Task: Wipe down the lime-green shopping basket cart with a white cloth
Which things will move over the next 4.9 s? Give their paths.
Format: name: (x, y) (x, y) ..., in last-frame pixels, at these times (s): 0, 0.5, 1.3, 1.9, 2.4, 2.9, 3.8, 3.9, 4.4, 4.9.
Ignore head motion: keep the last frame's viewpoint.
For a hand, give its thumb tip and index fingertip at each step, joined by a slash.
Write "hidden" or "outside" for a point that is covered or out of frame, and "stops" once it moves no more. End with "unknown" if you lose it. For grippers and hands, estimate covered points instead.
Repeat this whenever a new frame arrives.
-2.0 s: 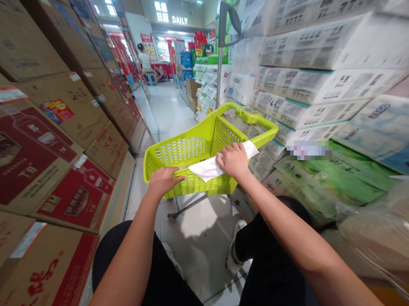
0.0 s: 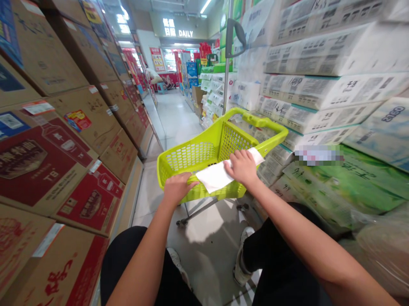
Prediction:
lime-green shopping cart: (217, 156) (215, 156) (213, 155) (211, 155) (212, 154) (212, 155) (208, 154) (209, 154) stops
white cloth: (227, 171) (234, 165) (210, 174) (224, 168) (223, 169) (206, 174) (235, 156) (237, 157) (225, 163) (207, 173)
left hand: (195, 182)/(190, 177) (196, 181)/(189, 177) (193, 178)/(191, 176) (194, 180)/(187, 177) (194, 178)/(188, 177) (190, 175)/(184, 165) (190, 178)/(183, 170) (190, 178)/(184, 170) (188, 178)/(183, 171) (185, 178)/(184, 176)
right hand: (225, 162)/(231, 162) (231, 159)/(231, 157) (207, 174)/(211, 168) (217, 161)/(224, 160) (225, 157)/(230, 156) (201, 169)/(204, 169) (233, 150)/(237, 149) (234, 149)/(237, 147) (227, 153)/(230, 153) (201, 173)/(207, 165)

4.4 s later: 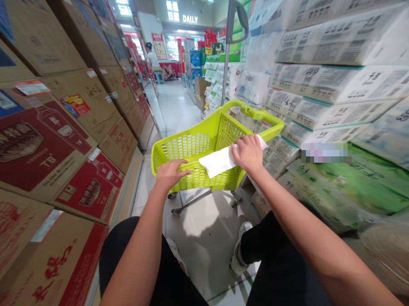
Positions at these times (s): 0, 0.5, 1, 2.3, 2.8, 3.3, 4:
lime-green shopping cart: (213, 147) (215, 148) (212, 150) (217, 149) (219, 148) (215, 150) (221, 150)
white cloth: (230, 156) (211, 166) (247, 150) (224, 161) (210, 169) (232, 156) (229, 166)
left hand: (190, 170)/(185, 163) (188, 170)/(186, 168) (191, 171)/(184, 168) (194, 170)/(188, 168) (196, 172)/(196, 171) (195, 173)/(189, 164) (171, 167)/(163, 159)
right hand: (233, 146)/(235, 146) (204, 166)/(211, 158) (246, 141)/(256, 135) (228, 152)/(231, 154) (203, 168)/(203, 168) (228, 151)/(233, 149) (203, 175)/(215, 173)

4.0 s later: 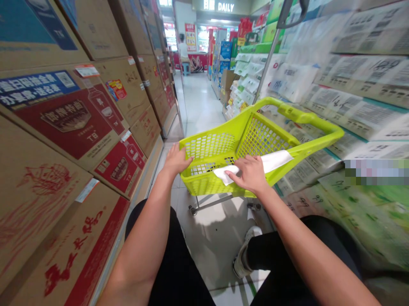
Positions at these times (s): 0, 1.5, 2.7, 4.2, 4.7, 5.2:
lime-green shopping cart: (246, 149) (234, 155) (230, 149) (231, 147) (226, 144) (219, 143)
white cloth: (254, 167) (257, 181) (219, 190) (240, 193) (244, 184) (237, 185)
left hand: (192, 157)/(186, 149) (197, 164)/(201, 157) (201, 161)/(204, 154) (220, 166)/(216, 157) (214, 163)/(210, 155) (202, 160)/(199, 151)
right hand: (226, 172)/(237, 172) (244, 201)/(239, 185) (204, 190)/(213, 189) (220, 184)/(229, 189) (223, 181)/(230, 186) (230, 180)/(237, 182)

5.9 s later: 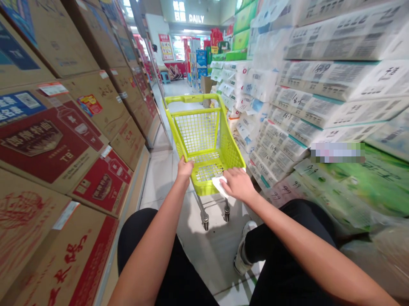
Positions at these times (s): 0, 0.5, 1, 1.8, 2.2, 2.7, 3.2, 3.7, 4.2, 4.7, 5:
lime-green shopping cart: (204, 145) (205, 145) (195, 148) (183, 154) (175, 156) (174, 158) (173, 157) (176, 156) (179, 157) (182, 147) (183, 147)
white cloth: (225, 184) (233, 177) (228, 161) (233, 171) (230, 170) (217, 167) (225, 172) (223, 170) (224, 168) (224, 156) (222, 157)
left hand: (193, 164)/(193, 156) (199, 165)/(195, 158) (201, 162)/(196, 166) (218, 171)/(224, 166) (214, 163)/(217, 162) (195, 158)/(201, 156) (210, 178)/(217, 168) (205, 169)/(204, 159) (196, 157)/(190, 166) (198, 149)/(194, 156) (195, 150)/(193, 155)
right hand: (220, 180)/(226, 180) (223, 171)/(227, 180) (246, 144)/(248, 159) (224, 165)/(221, 161) (247, 175)/(243, 164) (237, 170)/(243, 175) (241, 173)/(235, 161) (248, 171)/(243, 171) (205, 160)/(215, 165) (213, 150)/(218, 155) (208, 147)/(213, 153)

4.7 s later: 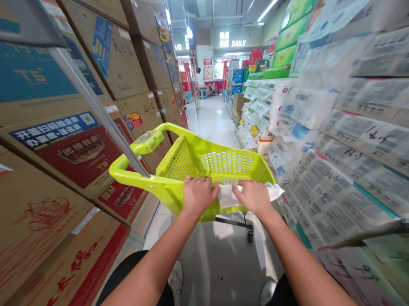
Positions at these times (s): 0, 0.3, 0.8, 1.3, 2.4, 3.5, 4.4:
lime-green shopping cart: (198, 175) (199, 175) (199, 179) (206, 178) (205, 177) (198, 175) (203, 172)
white cloth: (247, 195) (244, 196) (243, 193) (225, 189) (239, 190) (244, 189) (243, 185)
left hand: (215, 182)/(209, 188) (211, 183)/(208, 188) (178, 168)/(175, 177) (190, 169)/(188, 178) (188, 167)/(185, 177) (181, 164)/(180, 174) (186, 164)/(184, 173)
right hand: (234, 185)/(239, 190) (228, 180)/(234, 187) (226, 181)/(231, 187) (205, 182)/(210, 185) (228, 177)/(231, 184) (238, 176)/(239, 183) (238, 175)/(243, 181)

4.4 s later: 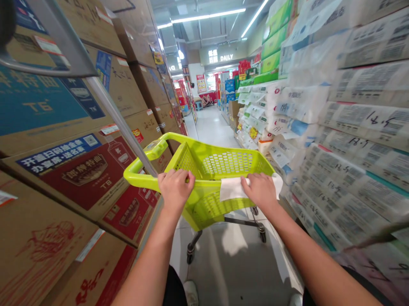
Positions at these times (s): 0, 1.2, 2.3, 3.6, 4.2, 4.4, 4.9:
lime-green shopping cart: (207, 178) (205, 176) (214, 168) (214, 169) (213, 170) stops
white cloth: (249, 188) (237, 183) (243, 172) (248, 175) (248, 176) (237, 178) (240, 177)
left hand: (189, 172)/(187, 182) (193, 167)/(194, 175) (203, 161)/(203, 167) (200, 164)/(198, 170) (199, 166)/(197, 173) stops
right hand: (243, 178)/(248, 184) (223, 178)/(229, 177) (233, 164)/(234, 168) (242, 165)/(244, 169) (243, 166)/(245, 171) (224, 171)/(223, 173) (230, 171)/(232, 173)

